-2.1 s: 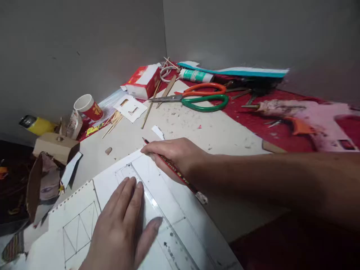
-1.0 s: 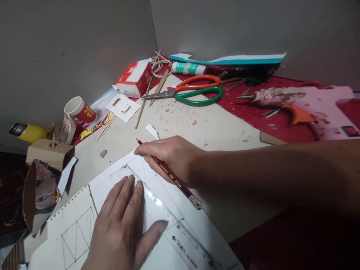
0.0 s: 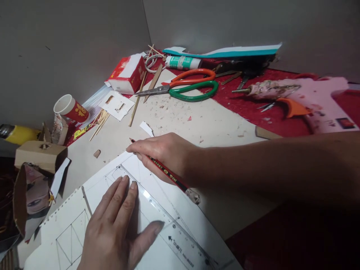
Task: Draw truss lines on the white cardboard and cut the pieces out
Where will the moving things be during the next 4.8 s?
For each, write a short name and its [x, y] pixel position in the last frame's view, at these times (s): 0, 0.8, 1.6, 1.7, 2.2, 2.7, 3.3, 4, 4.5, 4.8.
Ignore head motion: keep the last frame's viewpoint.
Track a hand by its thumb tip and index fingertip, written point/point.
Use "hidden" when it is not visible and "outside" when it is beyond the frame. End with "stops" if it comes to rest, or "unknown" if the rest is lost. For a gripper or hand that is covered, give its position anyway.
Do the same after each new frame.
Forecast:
red and black pencil: [164, 169] [155, 134] [142, 150] [142, 150] [143, 146] [142, 149] [143, 150] [142, 146] [140, 145] [138, 145]
left hand: [151, 218]/[137, 185] [154, 223]/[135, 188] stops
right hand: [138, 164]/[131, 161] [129, 160]/[129, 162] [124, 162]/[126, 166] [124, 163]/[126, 166] [126, 159]/[127, 163] [124, 161]/[128, 164] [126, 163]/[128, 167] [129, 165]/[131, 168] [129, 168]/[131, 171] [130, 168]/[134, 173]

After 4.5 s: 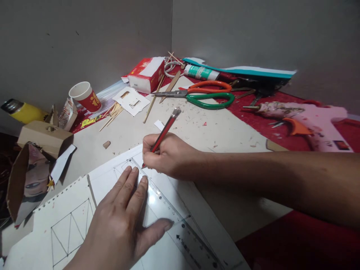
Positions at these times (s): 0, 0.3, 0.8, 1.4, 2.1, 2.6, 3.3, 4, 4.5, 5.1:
red and black pencil: [161, 137] [160, 137] [159, 136] [157, 138] [169, 131] [168, 138] [166, 140] [178, 136] [161, 149] [161, 140]
clear plastic ruler: [171, 211] [171, 211] [172, 212] [172, 212] [177, 220] [174, 224] [175, 225] [175, 236] [173, 253] [173, 253]
right hand: [146, 159]/[149, 161] [148, 159]/[152, 163] [150, 163]/[156, 164] [150, 164]/[157, 166] [144, 152]/[144, 153] [156, 166]/[155, 171] [155, 167]/[155, 172] [141, 131]/[135, 135] [137, 146]/[131, 146] [138, 137]/[133, 136]

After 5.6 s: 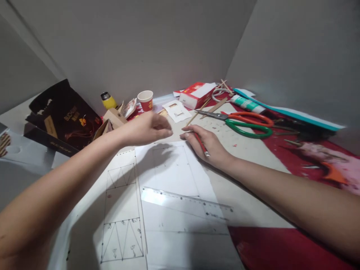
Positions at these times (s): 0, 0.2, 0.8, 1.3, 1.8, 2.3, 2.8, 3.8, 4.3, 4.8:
red and black pencil: [200, 143] [201, 133] [207, 119] [225, 216] [239, 217] [323, 265] hidden [304, 207] [289, 205] [323, 168]
clear plastic ruler: [187, 205] [187, 205] [189, 203] [188, 201] [187, 183] [211, 188] outside [220, 157] [209, 160] [203, 151]
white cardboard sheet: [178, 202] [178, 202] [178, 202] [178, 202] [178, 202] [178, 197] [170, 123] [198, 186] [197, 186] [195, 185]
left hand: [170, 134]/[170, 136] [159, 177]/[157, 171] [157, 203]/[157, 189] [160, 206]/[160, 193] [151, 151]/[150, 142] [153, 140]/[153, 136] [136, 132]/[137, 130] [191, 229]/[188, 188] [200, 242]/[188, 191] [184, 209]/[182, 194]
right hand: [185, 135]/[182, 133] [187, 131]/[183, 130] [181, 117]/[179, 115] [203, 220]/[188, 190] [221, 212]/[205, 187] [265, 228]/[251, 215] outside [251, 178]/[247, 178] [234, 179]/[233, 175] [236, 151]/[238, 154]

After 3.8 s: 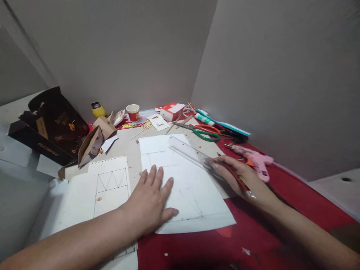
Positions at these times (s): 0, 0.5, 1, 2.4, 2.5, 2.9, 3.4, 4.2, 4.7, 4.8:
red and black pencil: [237, 177] [231, 178] [238, 150] [199, 157] stops
clear plastic ruler: [192, 154] [185, 158] [181, 150] [165, 155] stops
white cardboard sheet: [179, 180] [178, 181] [177, 178] [174, 170] stops
left hand: [176, 211]/[172, 180] [183, 221]/[172, 183] [171, 196]/[168, 184] [169, 190]/[161, 163] [170, 190]/[162, 163] [169, 190]/[163, 163] [166, 190]/[164, 165] stops
right hand: [210, 164]/[209, 166] [201, 167]/[201, 167] [200, 146]/[202, 150] [185, 153]/[181, 153] stops

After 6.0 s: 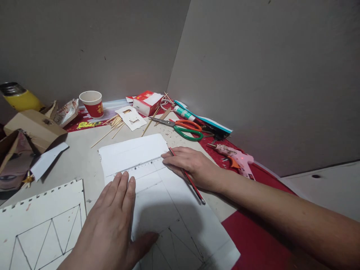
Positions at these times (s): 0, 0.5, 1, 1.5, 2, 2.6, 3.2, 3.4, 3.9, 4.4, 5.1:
red and black pencil: [186, 175] [194, 143] [166, 141] [167, 141] [168, 139] [165, 146] [163, 145] [164, 144] [167, 141] stops
right hand: [169, 167]/[164, 167] [158, 141]/[147, 143] [148, 141]/[141, 151] [148, 141]/[143, 151] [150, 138]/[143, 147] [140, 161]/[141, 161] [140, 159]/[142, 160] [139, 160]/[142, 160] [142, 156]/[146, 157] [142, 157]/[145, 158] [142, 153]/[147, 155]

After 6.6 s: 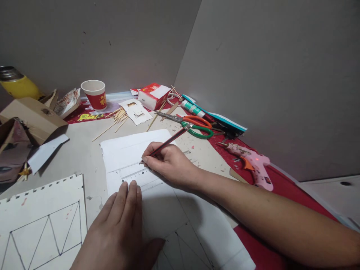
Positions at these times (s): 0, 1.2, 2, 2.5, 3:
red and black pencil: [166, 143] [188, 160] [177, 170] [176, 173] [177, 175]
clear plastic ruler: [146, 174] [144, 166] stops
left hand: [153, 234]/[140, 192] [151, 233]/[139, 184] [147, 232]/[143, 188] [154, 237]/[141, 188] [156, 239]/[134, 186]
right hand: [145, 160]/[146, 164] [152, 148]/[147, 144] [151, 157]/[146, 156] [151, 159]/[146, 157] [150, 161]/[145, 158]

